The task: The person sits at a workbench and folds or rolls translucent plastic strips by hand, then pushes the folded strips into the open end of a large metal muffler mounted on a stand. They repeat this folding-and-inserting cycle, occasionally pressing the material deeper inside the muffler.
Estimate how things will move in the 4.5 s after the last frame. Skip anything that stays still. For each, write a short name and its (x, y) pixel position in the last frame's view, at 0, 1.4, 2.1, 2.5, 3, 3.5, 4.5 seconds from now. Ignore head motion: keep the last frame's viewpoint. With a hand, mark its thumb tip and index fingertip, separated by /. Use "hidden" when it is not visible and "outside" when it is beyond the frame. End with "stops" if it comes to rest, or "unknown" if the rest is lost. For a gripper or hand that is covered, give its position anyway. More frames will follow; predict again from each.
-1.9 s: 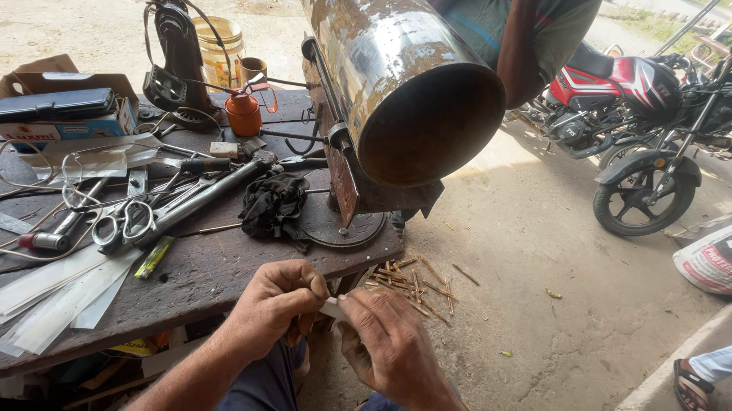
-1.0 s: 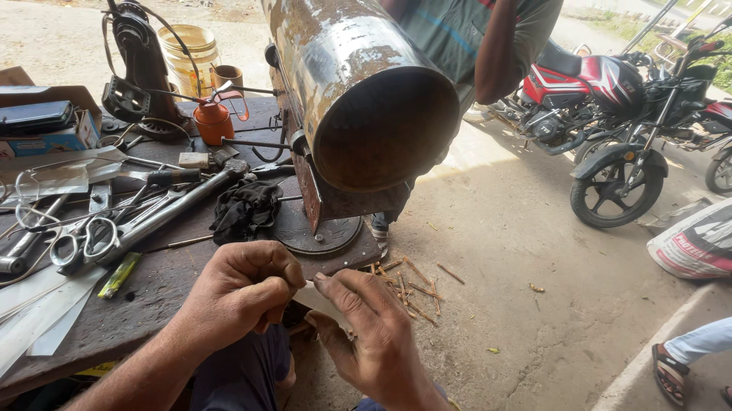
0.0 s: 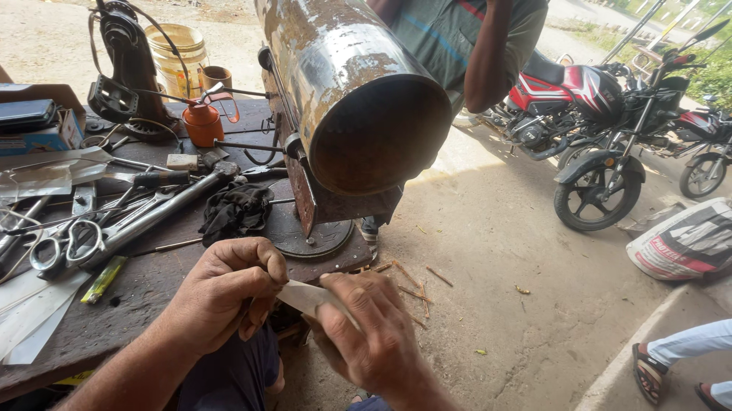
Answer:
large rusty metal cylinder on swivel cradle: (349, 87) (354, 96) (377, 90) (376, 89) (372, 93) (373, 90) (368, 95)
translucent plastic strip: (311, 300) (377, 211) hidden hidden hidden hidden hidden
left hand: (271, 277)/(276, 279) (327, 216)/(292, 122) (363, 210)/(314, 116) (362, 212)/(313, 117) (345, 215)/(302, 115) (341, 218)/(302, 115) (322, 222)/(290, 119)
right hand: (302, 324)/(321, 308) (370, 237)/(373, 209) (415, 125)/(427, 120) (412, 129)/(424, 120) (413, 143)/(416, 137) (416, 145)/(418, 141) (393, 143)/(389, 132)

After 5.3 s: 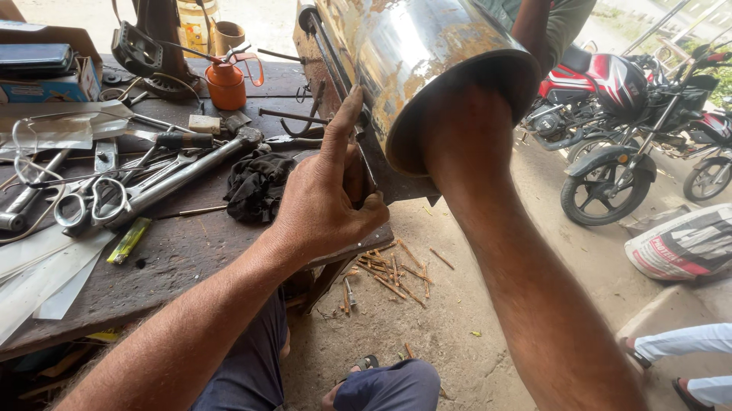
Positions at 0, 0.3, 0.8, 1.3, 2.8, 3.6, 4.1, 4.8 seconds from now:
large rusty metal cylinder on swivel cradle: (428, 66) (425, 69) (426, 70) (421, 68) (419, 68) (421, 42) (341, 32) (350, 41)
left hand: (360, 200)/(346, 86) (361, 202)/(345, 90) (359, 201)/(342, 91) (357, 197)/(338, 92) (352, 198)/(334, 92) (415, 285)/(443, 230) (249, 165)/(247, 145) (309, 53)/(298, 62)
right hand: (429, 117)/(435, 94) (415, 195)/(429, 152) (395, 211)/(425, 119) (403, 193)/(418, 112) (402, 183)/(420, 113) (501, 86)/(511, 114) outside outside/(355, 3)

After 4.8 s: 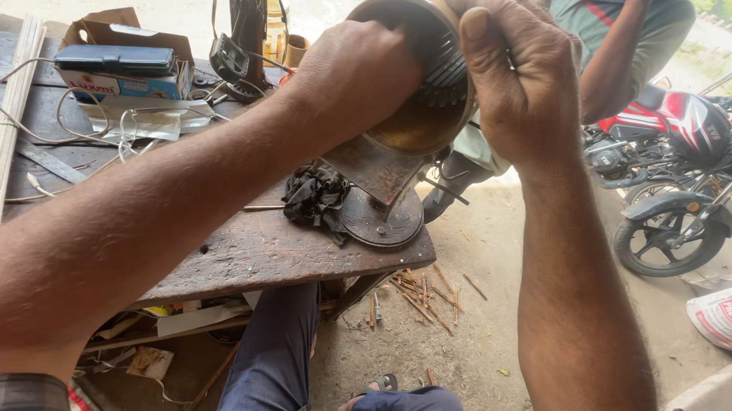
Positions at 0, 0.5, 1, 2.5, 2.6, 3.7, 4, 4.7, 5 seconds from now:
large rusty metal cylinder on swivel cradle: (440, 69) (436, 68) (435, 60) hidden (411, 63) (520, 105) (511, 102) (510, 89) (510, 89)
translucent plastic strip: hidden hidden hidden (117, 248) (126, 242) (267, 203) (337, 248) (354, 349) (389, 349)
left hand: (392, 75)/(380, 82) (400, 74)/(390, 81) (400, 76)/(390, 84) (120, 275)/(100, 247) (115, 272)/(97, 239) (248, 259)/(249, 248) (316, 290)/(320, 287) (337, 351)/(341, 346) (379, 312)/(380, 284)
right hand: (485, 33)/(458, 36) (474, 22)/(458, 46) (471, 22)/outside unknown

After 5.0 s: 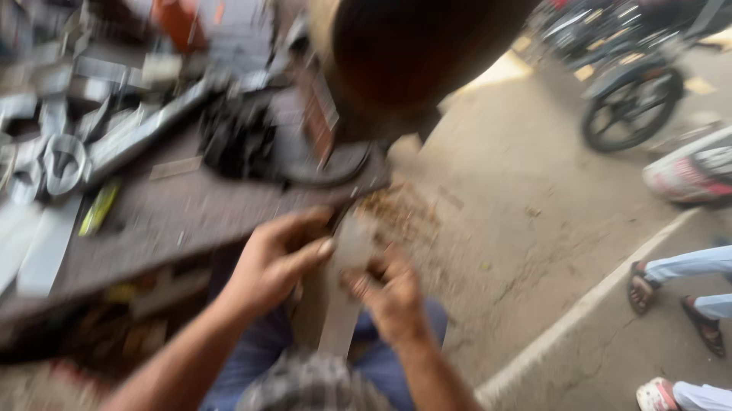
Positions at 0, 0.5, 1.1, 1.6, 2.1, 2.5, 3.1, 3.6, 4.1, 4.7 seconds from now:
translucent plastic strip: (344, 285) (341, 300) (347, 305) (345, 301) (344, 304) (347, 306) (334, 286) (339, 302) (329, 279) (317, 255)
left hand: (323, 253)/(323, 224) (346, 259)/(346, 239) (341, 274)/(346, 267) (340, 285)/(348, 266) (340, 290)/(344, 276) (347, 285)/(347, 280) (328, 263)/(332, 273) (329, 293)/(330, 292) (371, 292)/(375, 285) (316, 267)/(324, 257)
right hand: (349, 275)/(353, 260) (366, 268)/(363, 247) (360, 272)/(353, 263) (353, 277)/(354, 272) (350, 282)/(353, 280) (359, 278)/(356, 280) (358, 274)/(355, 268) (345, 302)/(347, 297) (358, 283)/(357, 282) (359, 252)/(348, 252)

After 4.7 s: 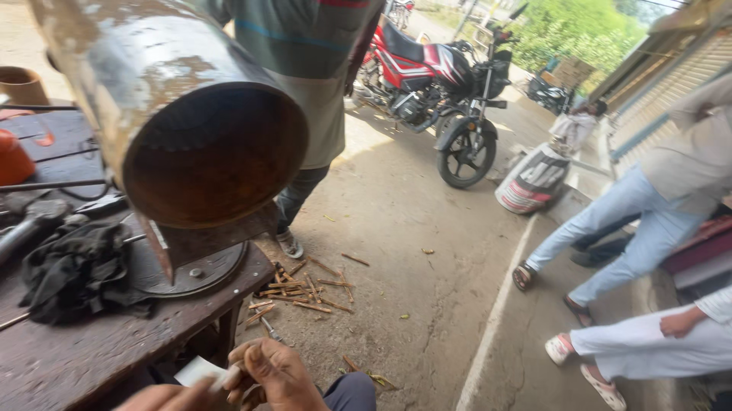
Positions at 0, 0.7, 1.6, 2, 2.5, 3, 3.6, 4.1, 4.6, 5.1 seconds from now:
translucent plastic strip: (206, 374) (223, 383) outside outside outside outside outside outside outside (220, 386)
left hand: (210, 388)/(219, 372) (208, 378)/(189, 349) (236, 407)/(242, 375) (235, 410)/(244, 390) outside/(236, 406) outside/(234, 403) (237, 407)/(243, 384) (238, 410)/(244, 391) (243, 409)/(243, 399) (218, 396)/(211, 389)
right hand: (250, 354)/(239, 359) (243, 409)/(253, 380) (255, 392)/(251, 389) (251, 395)/(252, 392) (252, 398)/(249, 394) (248, 399)/(245, 390) (254, 396)/(252, 388) (253, 397)/(253, 393) (257, 399)/(257, 397) (260, 383)/(262, 387)

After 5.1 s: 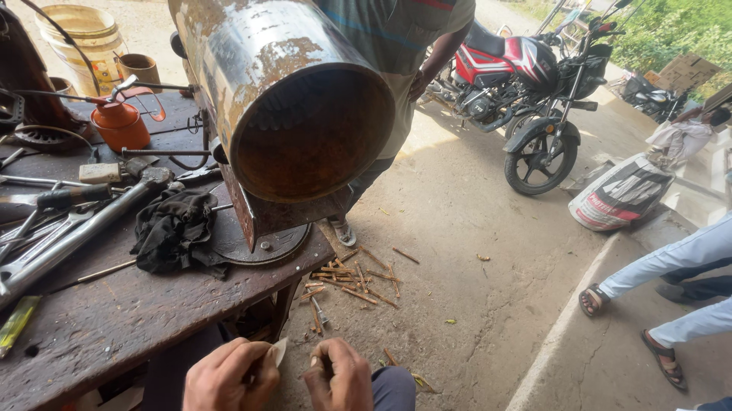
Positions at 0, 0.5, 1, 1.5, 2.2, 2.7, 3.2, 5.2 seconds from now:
large rusty metal cylinder on swivel cradle: (284, 86) (284, 86) (284, 86) (284, 86) (284, 86) (284, 86) (284, 86) (336, 104)
translucent plastic strip: (278, 354) (291, 388) (291, 388) (274, 383) (317, 358) (280, 326) (274, 325) hidden
left hand: (275, 362)/(270, 355) (286, 374)/(284, 378) (284, 385)/(279, 381) (269, 358)/(259, 361) (279, 352)/(278, 340) (257, 325)/(263, 326) (244, 305)/(253, 278) unknown
right hand: (312, 359)/(314, 363) (296, 386)/(299, 376) (295, 382)/(292, 375) (311, 355)/(311, 357) (311, 354)/(296, 339) (282, 366)/(282, 322) (295, 341)/(283, 310) (327, 137)/(339, 106)

